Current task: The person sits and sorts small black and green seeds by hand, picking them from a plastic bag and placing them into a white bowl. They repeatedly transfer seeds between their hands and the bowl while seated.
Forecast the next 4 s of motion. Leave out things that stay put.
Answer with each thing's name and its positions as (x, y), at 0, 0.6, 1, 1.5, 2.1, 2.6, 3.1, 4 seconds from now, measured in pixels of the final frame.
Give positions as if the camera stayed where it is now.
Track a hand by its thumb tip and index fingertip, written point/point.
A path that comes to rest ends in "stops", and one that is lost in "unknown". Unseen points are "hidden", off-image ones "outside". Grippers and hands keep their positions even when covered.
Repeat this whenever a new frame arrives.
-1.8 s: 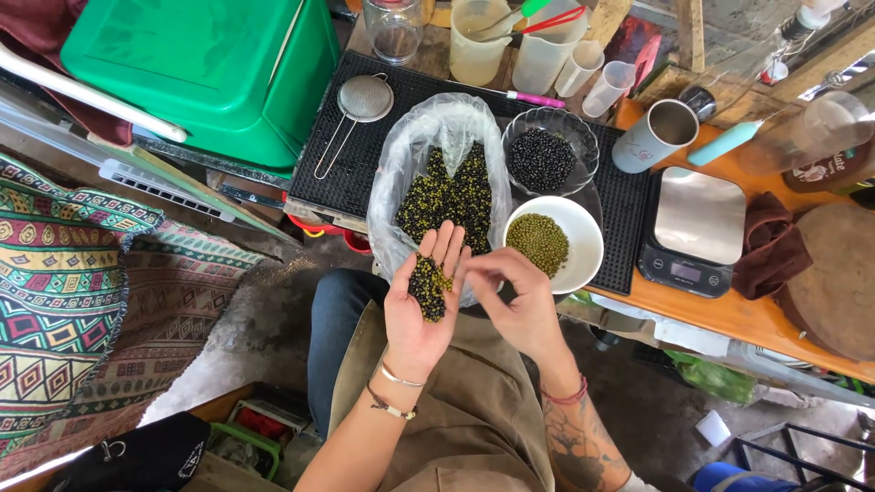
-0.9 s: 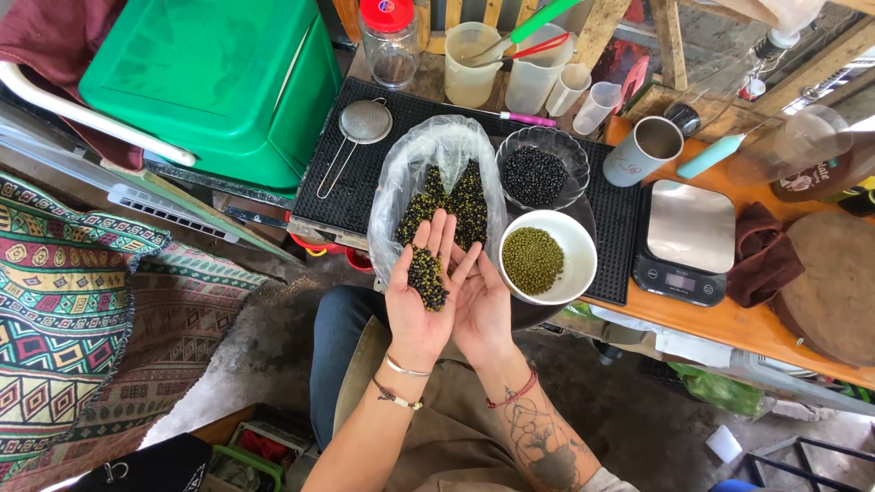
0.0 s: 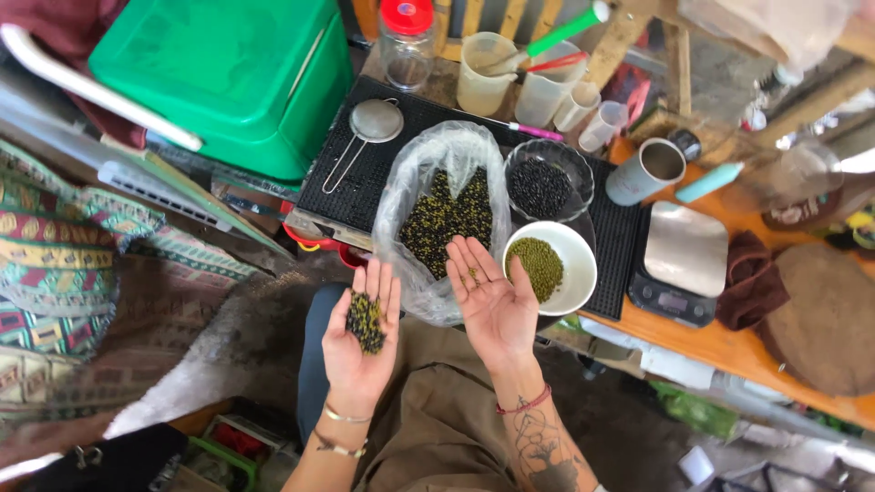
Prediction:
handful of mixed black and green seeds: (364, 321) (354, 329) (378, 317) (385, 316) (368, 318) (337, 334) (344, 342) (338, 349)
left hand: (349, 293)/(361, 266) (337, 301)/(353, 275) (360, 286)/(382, 255) (371, 286)/(389, 257) (352, 285)/(366, 258) (319, 304)/(329, 278) (326, 312)/(339, 289) (319, 319)/(334, 295)
right hand: (517, 259)/(469, 239) (572, 253)/(550, 224) (450, 292)/(406, 273) (449, 290)/(413, 273) (441, 287)/(411, 268) (439, 309)/(421, 258) (505, 289)/(498, 246) (551, 273)/(547, 223)

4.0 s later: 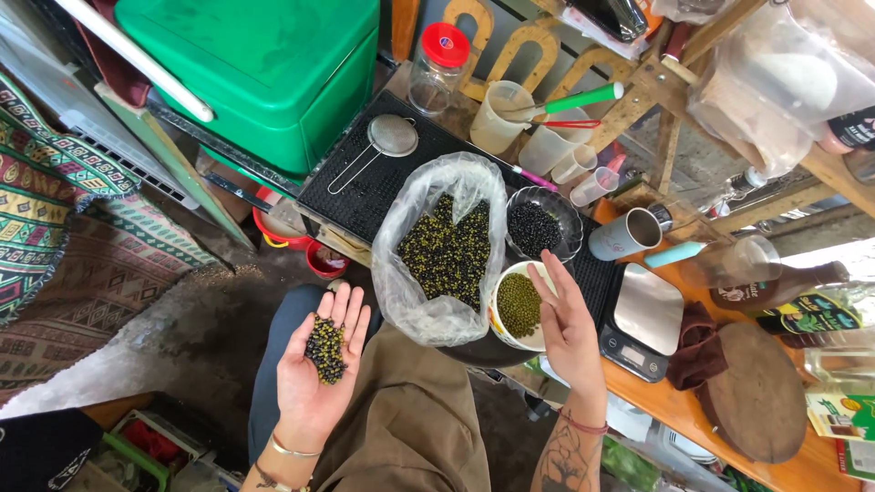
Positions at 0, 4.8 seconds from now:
handful of mixed black and green seeds: (325, 350) (300, 330)
left hand: (312, 317)/(330, 295) (288, 297)/(316, 266)

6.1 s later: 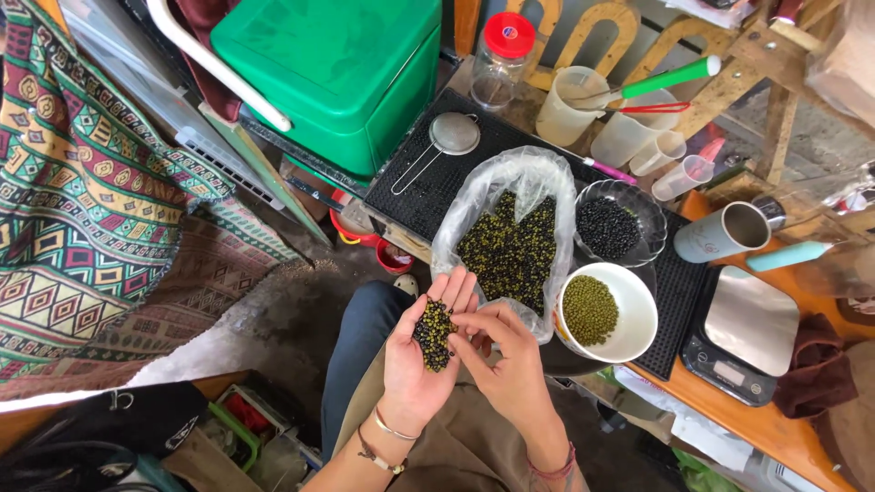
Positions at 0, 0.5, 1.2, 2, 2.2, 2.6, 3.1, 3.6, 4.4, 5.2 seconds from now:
handful of mixed black and green seeds: (433, 333) (469, 315) (491, 309) (466, 312) (463, 315) (474, 310) (473, 313) (472, 308) (481, 313) (450, 314)
left hand: (426, 302)/(449, 272) (463, 281)/(487, 253) (490, 279)/(511, 254) (462, 285)/(478, 258) (459, 285)/(474, 259) (471, 279)/(488, 253) (468, 283)/(486, 257) (466, 277)/(486, 250) (476, 280)/(496, 256) (443, 284)/(459, 259)
right hand: (453, 339)/(451, 318) (492, 320)/(490, 308) (518, 314)/(519, 315) (598, 308)/(591, 308) (643, 314)/(636, 311) (597, 310)/(603, 297) (507, 325)/(507, 319) (556, 294)/(536, 267) (547, 303)/(503, 280) (724, 339)/(667, 275)

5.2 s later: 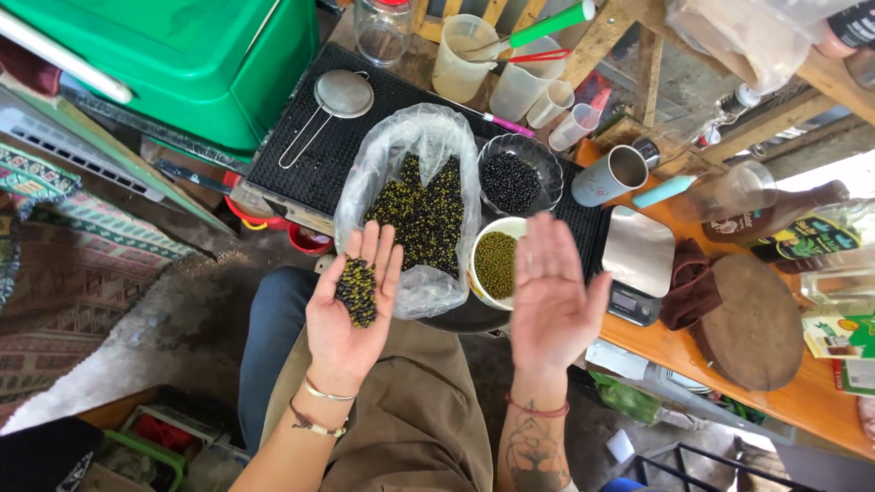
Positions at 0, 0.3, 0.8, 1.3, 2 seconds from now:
handful of mixed black and green seeds: (355, 291) (371, 292) stops
left hand: (343, 260)/(358, 230) (362, 259)/(378, 231) (367, 260)/(384, 229) stops
right hand: (612, 274)/(561, 221) (601, 283)/(560, 227) (399, 295)/(398, 272) (396, 295)/(391, 279) (399, 291)/(394, 287)

